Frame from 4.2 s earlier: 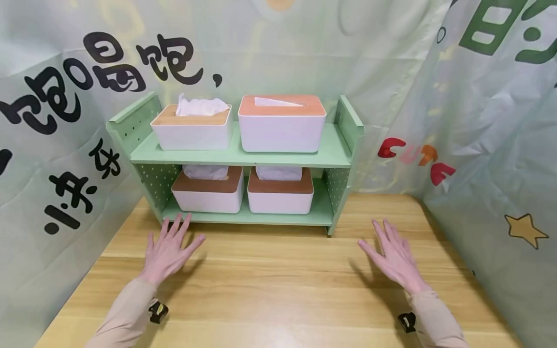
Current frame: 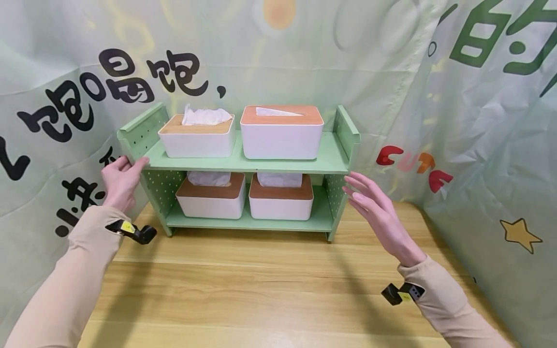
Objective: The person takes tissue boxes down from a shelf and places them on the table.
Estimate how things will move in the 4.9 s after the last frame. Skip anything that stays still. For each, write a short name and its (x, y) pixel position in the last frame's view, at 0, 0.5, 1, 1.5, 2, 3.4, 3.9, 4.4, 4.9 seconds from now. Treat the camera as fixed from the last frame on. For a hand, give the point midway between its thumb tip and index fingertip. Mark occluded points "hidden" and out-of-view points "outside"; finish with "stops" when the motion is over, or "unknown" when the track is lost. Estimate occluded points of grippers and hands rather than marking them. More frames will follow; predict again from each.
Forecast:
right hand: (358, 183) (352, 173) (344, 155) (339, 145) (332, 137) (313, 119) (308, 116) stops

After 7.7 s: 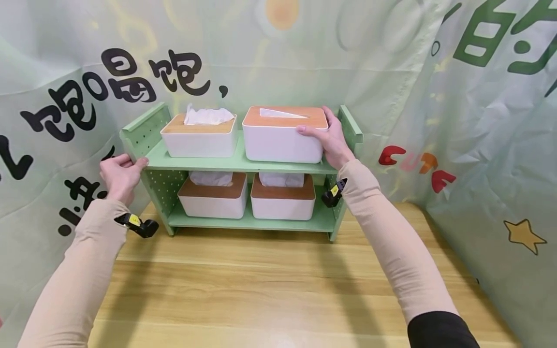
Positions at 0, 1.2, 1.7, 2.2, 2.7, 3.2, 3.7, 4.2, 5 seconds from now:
tall white tissue box with orange wooden lid: (285, 134) (289, 135) (293, 139) (299, 152) (311, 167) (322, 184) (331, 202) (339, 219) (373, 232)
right hand: (313, 115) (322, 115) (329, 118) (338, 128) (350, 146) (359, 166) (367, 185) (373, 206) (406, 224)

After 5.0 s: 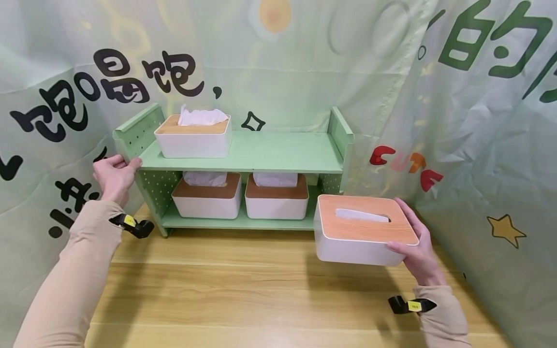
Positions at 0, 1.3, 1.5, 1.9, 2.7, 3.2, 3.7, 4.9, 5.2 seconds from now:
tall white tissue box with orange wooden lid: (365, 229) (383, 233) (382, 232) (376, 230) (372, 223) (370, 222) (369, 220) (367, 214) (367, 215)
right hand: (396, 221) (411, 225) (409, 223) (405, 219) (397, 219) (395, 217) (395, 211) (395, 204) (394, 204)

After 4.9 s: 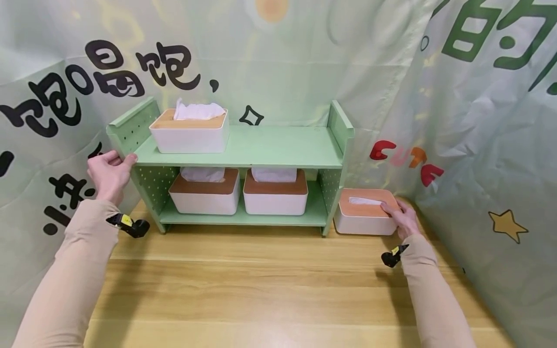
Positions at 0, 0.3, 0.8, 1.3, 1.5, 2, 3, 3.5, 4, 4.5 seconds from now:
right hand: (395, 200) (394, 200) (394, 200) (406, 200) (410, 198) (414, 185) (354, 163) (315, 151) (277, 128) (250, 118)

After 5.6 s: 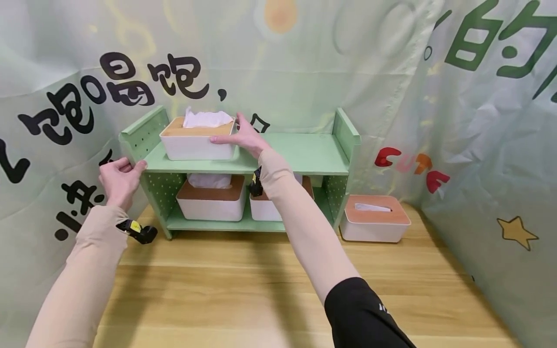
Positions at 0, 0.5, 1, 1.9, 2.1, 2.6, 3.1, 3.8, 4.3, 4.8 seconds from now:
white tissue box with light wooden lid and crumpled tissue: (198, 138) (199, 138) (199, 140) (204, 143) (206, 144) (209, 144) (214, 146) (229, 152) (244, 166) (258, 182)
right hand: (229, 123) (226, 127) (223, 133) (229, 137) (231, 137) (234, 128) (243, 128) (259, 136) (278, 149) (292, 165)

